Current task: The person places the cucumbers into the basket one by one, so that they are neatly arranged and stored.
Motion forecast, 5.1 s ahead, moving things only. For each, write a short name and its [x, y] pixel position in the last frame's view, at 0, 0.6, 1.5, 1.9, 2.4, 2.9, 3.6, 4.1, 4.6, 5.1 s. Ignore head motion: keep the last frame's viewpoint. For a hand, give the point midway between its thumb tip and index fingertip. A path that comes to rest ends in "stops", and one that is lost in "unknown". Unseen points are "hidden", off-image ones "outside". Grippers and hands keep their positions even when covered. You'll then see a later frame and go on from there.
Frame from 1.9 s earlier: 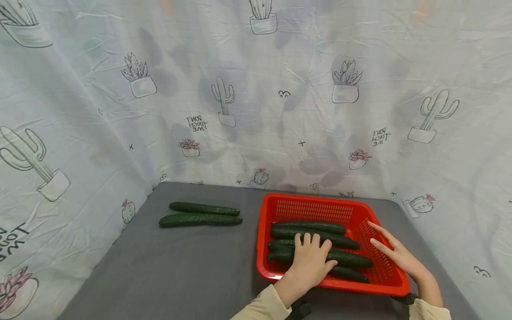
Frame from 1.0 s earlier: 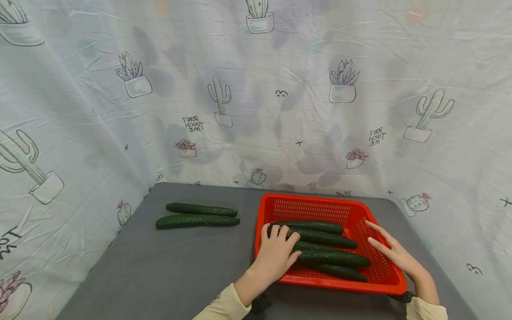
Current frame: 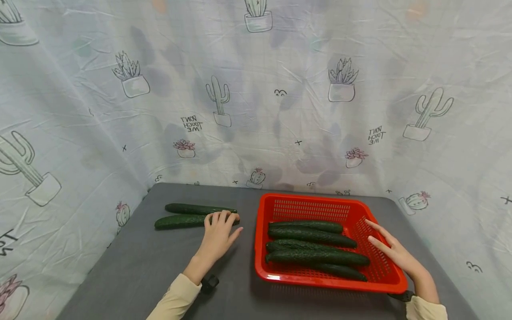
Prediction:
bumpy dark green cucumber: [197, 220] [197, 220] [197, 219] [197, 220] [200, 219] [207, 209] [227, 205] [253, 196] [274, 193] [296, 196]
left hand: [238, 227] [205, 221] [201, 220] [201, 221] [205, 220] [212, 209] [234, 205] [259, 196] [279, 194] [302, 196]

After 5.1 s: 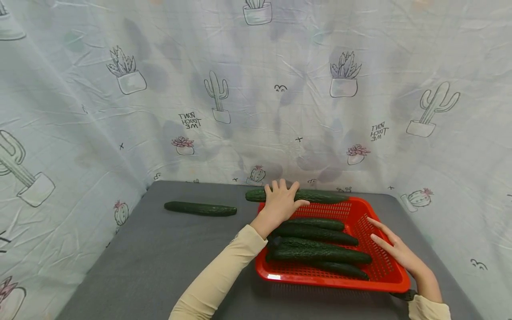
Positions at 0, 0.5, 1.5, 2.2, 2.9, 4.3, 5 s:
bumpy dark green cucumber: [297, 195] [315, 207] [312, 225] stops
left hand: [303, 195] [320, 204] [319, 224] [320, 223] [314, 212] [261, 208] [222, 210]

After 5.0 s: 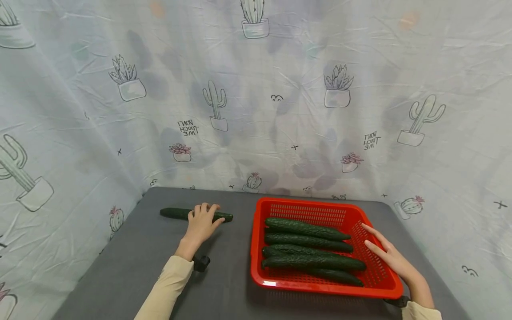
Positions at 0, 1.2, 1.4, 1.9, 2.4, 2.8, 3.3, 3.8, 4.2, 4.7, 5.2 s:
smoother dark green cucumber: [196, 215] [196, 216] [195, 217] [194, 218] [201, 208] [204, 204] [214, 201] [228, 200] [244, 202] [266, 204] [284, 210]
left hand: [219, 215] [204, 218] [203, 218] [204, 217] [212, 208] [215, 202] [227, 200] [241, 198] [258, 198] [281, 202] [299, 208]

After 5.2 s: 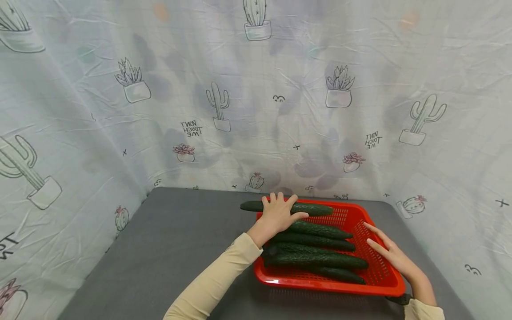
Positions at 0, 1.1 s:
smoother dark green cucumber: [286, 209] [311, 227]
left hand: [302, 207] [327, 225]

